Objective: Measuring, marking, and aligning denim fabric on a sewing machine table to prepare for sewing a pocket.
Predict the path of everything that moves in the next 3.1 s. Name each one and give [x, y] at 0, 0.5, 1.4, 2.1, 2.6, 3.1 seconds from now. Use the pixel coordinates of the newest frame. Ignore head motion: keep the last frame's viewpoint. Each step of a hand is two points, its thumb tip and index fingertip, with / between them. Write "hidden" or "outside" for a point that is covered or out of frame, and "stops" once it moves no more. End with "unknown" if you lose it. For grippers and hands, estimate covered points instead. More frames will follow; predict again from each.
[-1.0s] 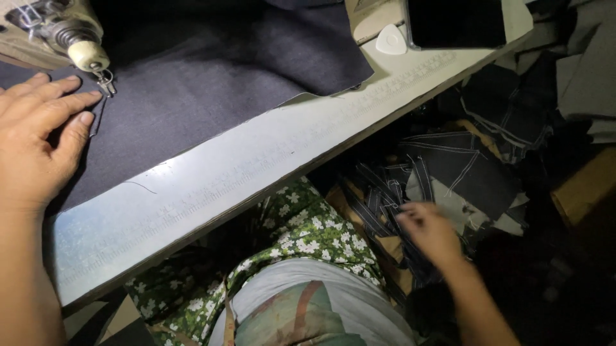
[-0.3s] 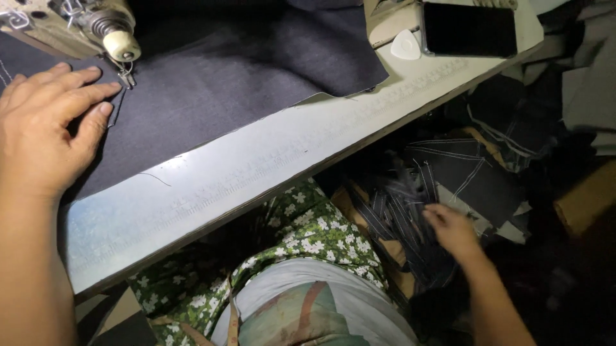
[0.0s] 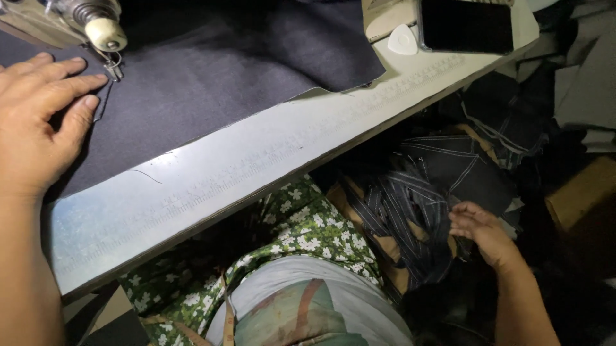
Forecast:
bundle of dark denim strips with white stitching: [412, 217] [393, 207] [410, 210] [404, 221] [405, 209] [409, 218]
right hand: [452, 215]/[451, 213] [403, 226]/[403, 211] [443, 209]/[445, 206] [387, 279]/[387, 269] [419, 235]/[411, 232] [360, 237]/[355, 232]

